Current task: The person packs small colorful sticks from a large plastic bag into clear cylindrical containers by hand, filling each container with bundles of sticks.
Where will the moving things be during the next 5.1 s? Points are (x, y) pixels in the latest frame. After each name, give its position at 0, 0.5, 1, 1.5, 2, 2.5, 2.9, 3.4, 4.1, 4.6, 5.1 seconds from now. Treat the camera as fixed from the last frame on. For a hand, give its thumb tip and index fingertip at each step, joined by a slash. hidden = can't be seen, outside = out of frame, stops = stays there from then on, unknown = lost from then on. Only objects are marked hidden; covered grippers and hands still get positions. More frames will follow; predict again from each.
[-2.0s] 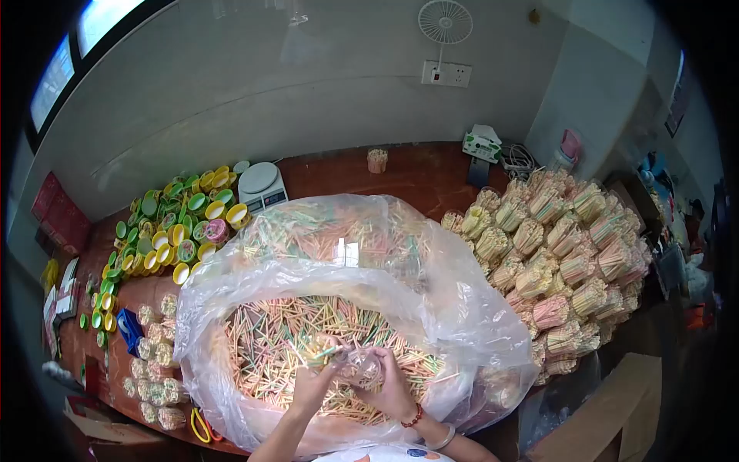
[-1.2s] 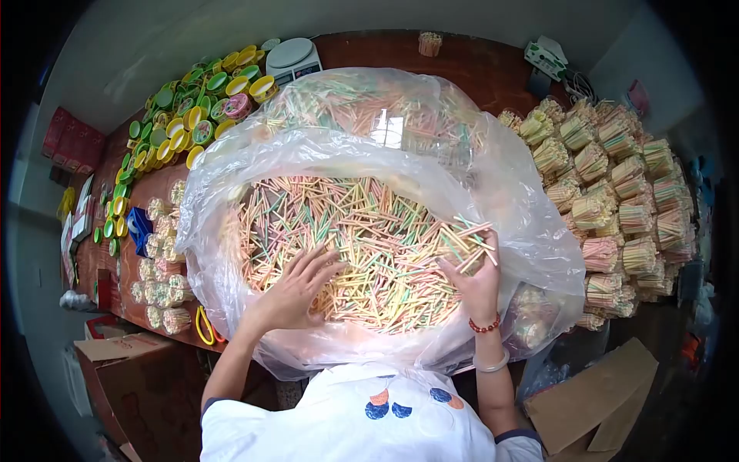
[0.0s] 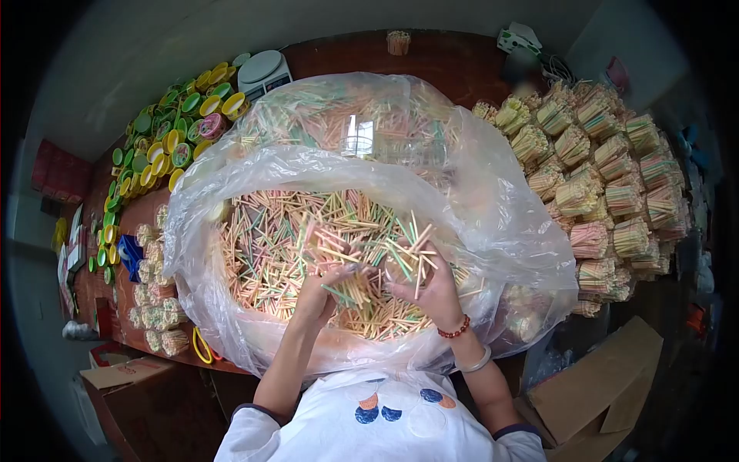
clear cylindrical container: (412, 267) (385, 271) (378, 274) (407, 273) (393, 252) (378, 265) (365, 268) (364, 277) (361, 277) (355, 270) (360, 275)
bunch of colorful sticks: (335, 263) (324, 237) (363, 263) hidden hidden hidden hidden hidden hidden hidden hidden
bunch of colorful sticks: hidden hidden hidden hidden (314, 265) (357, 255) hidden hidden hidden hidden hidden
left hand: (346, 272)/(343, 242) (362, 244)/(349, 208) (389, 283)/(382, 241) (380, 327)/(372, 278) (296, 246)/(310, 234) (381, 262)/(372, 234) (375, 266)/(375, 230) (348, 281)/(348, 261) (339, 288)/(329, 247) (319, 278)/(324, 258) (323, 302)/(314, 256)
right hand: (387, 285)/(403, 247) (365, 287)/(383, 246) (362, 288)/(375, 244) (393, 290)/(414, 254) (373, 271)/(392, 229) (355, 282)/(378, 241) (348, 285)/(367, 246) (360, 285)/(368, 249) (349, 291)/(365, 249) (342, 287)/(373, 232) (354, 296)/(375, 244)

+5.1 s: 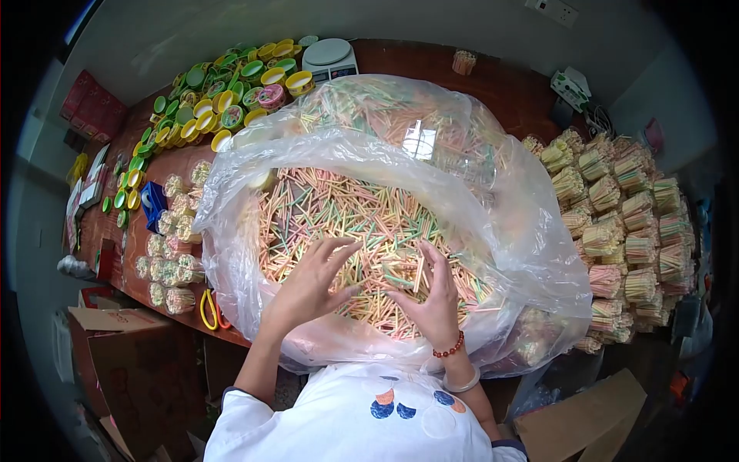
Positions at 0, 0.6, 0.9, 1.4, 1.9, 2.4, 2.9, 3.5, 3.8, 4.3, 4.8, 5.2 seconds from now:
clear cylindrical container: (403, 270) (441, 278) (442, 276) (427, 279) (417, 266) (417, 270) (411, 270) stops
bunch of colorful sticks: hidden hidden (367, 242) (409, 261) hidden hidden hidden hidden hidden hidden hidden hidden
left hand: (359, 290)/(363, 242) (391, 274)/(397, 236) (387, 259)/(388, 249) (429, 267)/(428, 257) (419, 273)/(413, 220) (385, 272)/(392, 231) (366, 265)/(372, 249) (394, 259)/(397, 251) (390, 263)/(389, 256) (407, 257)/(405, 246) (401, 282)/(404, 270) (407, 289)/(404, 238)
right hand: (389, 289)/(421, 244) (425, 298)/(446, 259) (430, 287)/(450, 251) (404, 286)/(432, 253) (399, 276)/(426, 245) (408, 288)/(437, 239) (423, 266)/(434, 247) (434, 274)/(437, 266) (433, 277)/(435, 268) (434, 281)/(434, 272) (427, 275)/(429, 266) (420, 271)/(427, 246)

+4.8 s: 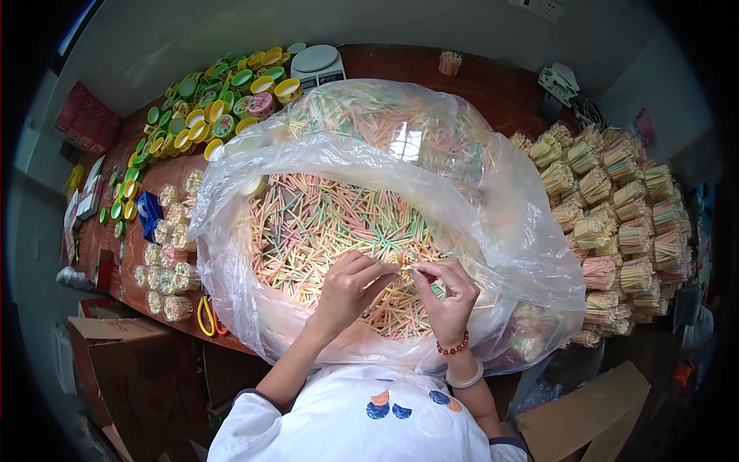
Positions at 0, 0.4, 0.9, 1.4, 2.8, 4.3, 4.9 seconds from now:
clear cylindrical container: (400, 270) (399, 266) (162, 159) (188, 165) stops
clear cylindrical container: hidden hidden hidden hidden (488, 218) (434, 277) (421, 279)
bunch of colorful sticks: hidden hidden hidden hidden hidden (381, 231) (405, 249)
left hand: (391, 283)/(393, 271) (398, 289)/(393, 239) (173, 162)/(150, 154) (183, 146)/(170, 135) (405, 227)/(375, 194) (409, 252)/(402, 216) (421, 258)/(418, 237)
right hand: (416, 274)/(417, 265) (409, 270)/(414, 245) (417, 267)/(418, 250) (450, 235)/(453, 218) (477, 239)/(504, 216) (417, 287)/(443, 253) (403, 293)/(430, 252)

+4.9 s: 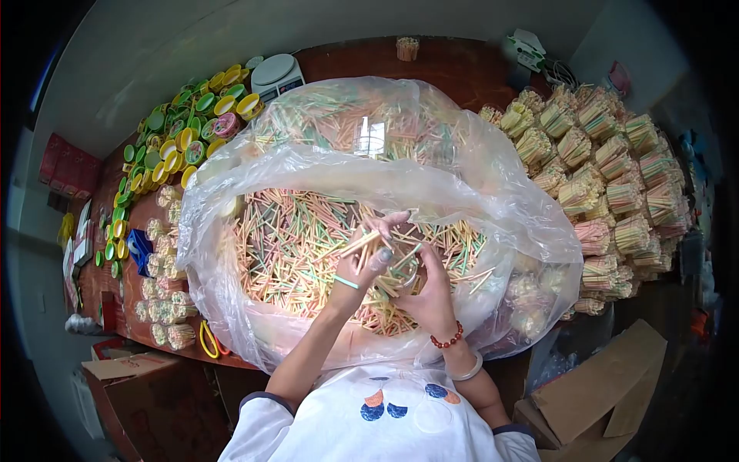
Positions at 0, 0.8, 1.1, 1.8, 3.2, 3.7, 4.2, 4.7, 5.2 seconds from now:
clear cylindrical container: (403, 273) (438, 245) (457, 255) (429, 261) (422, 269) (425, 254) (419, 263) (419, 251) (413, 266)
bunch of colorful sticks: hidden hidden hidden hidden hidden hidden hidden (334, 236) (370, 242)
left hand: (390, 253)/(389, 232) (358, 306)/(368, 247) (382, 292)/(369, 254) (365, 273)/(373, 269) (310, 314)/(321, 253) (308, 275)/(316, 249) (326, 264)/(335, 231) (350, 248)/(352, 229) (398, 248)/(394, 232)
right hand: (387, 289)/(408, 244) (438, 251)/(438, 218) (456, 266)/(464, 228) (415, 279)/(425, 240) (402, 289)/(418, 244) (408, 277)/(421, 234) (402, 287)/(427, 236) (401, 280)/(412, 234) (393, 282)/(417, 243)

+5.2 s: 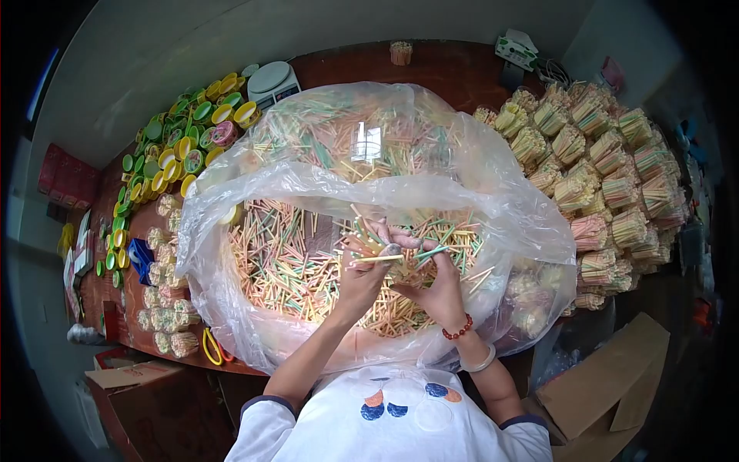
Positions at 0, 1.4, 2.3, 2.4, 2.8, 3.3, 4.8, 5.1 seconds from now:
clear cylindrical container: (412, 268) (395, 273) (391, 269) stops
left hand: (397, 251)/(393, 235) (394, 291)/(396, 256) (392, 292)/(391, 246) (390, 284)/(390, 253) (374, 273)/(378, 261) (362, 271)/(364, 259) (392, 266)/(401, 253) (380, 272)/(378, 255)
right hand: (393, 284)/(416, 245) (406, 291)/(405, 257) (397, 281)/(410, 244) (393, 284)/(407, 248) (407, 282)/(412, 246) (404, 253)/(401, 240) (427, 266)/(425, 252) (415, 277)/(421, 250)

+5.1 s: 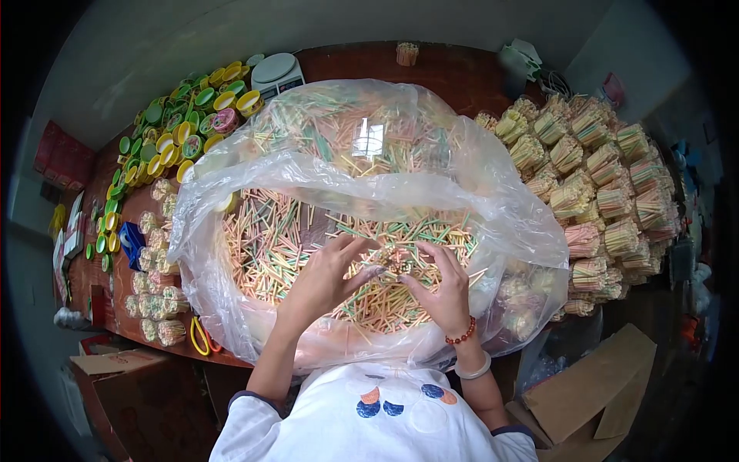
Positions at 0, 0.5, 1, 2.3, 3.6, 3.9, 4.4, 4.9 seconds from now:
clear cylindrical container: (395, 261) (397, 265) (400, 266) (105, 268) (127, 274) stops
clear cylindrical container: hidden hidden hidden hidden (454, 262) (460, 333) (462, 304) (405, 286)
bunch of colorful sticks: hidden hidden hidden hidden hidden hidden (389, 264) (358, 257)
left hand: (377, 267)/(375, 250) (378, 256)/(373, 246) (393, 258)/(390, 247) (114, 264)/(101, 264) (394, 307)/(389, 246) (418, 318)/(404, 257) (403, 289)/(398, 262) (363, 244)/(367, 225)
right hand: (410, 274)/(418, 247) (394, 284)/(415, 244) (384, 281)/(400, 240) (406, 249)/(414, 222) (441, 279)/(450, 242) (454, 350)/(456, 316) (440, 320)/(468, 284) (388, 299)/(420, 258)

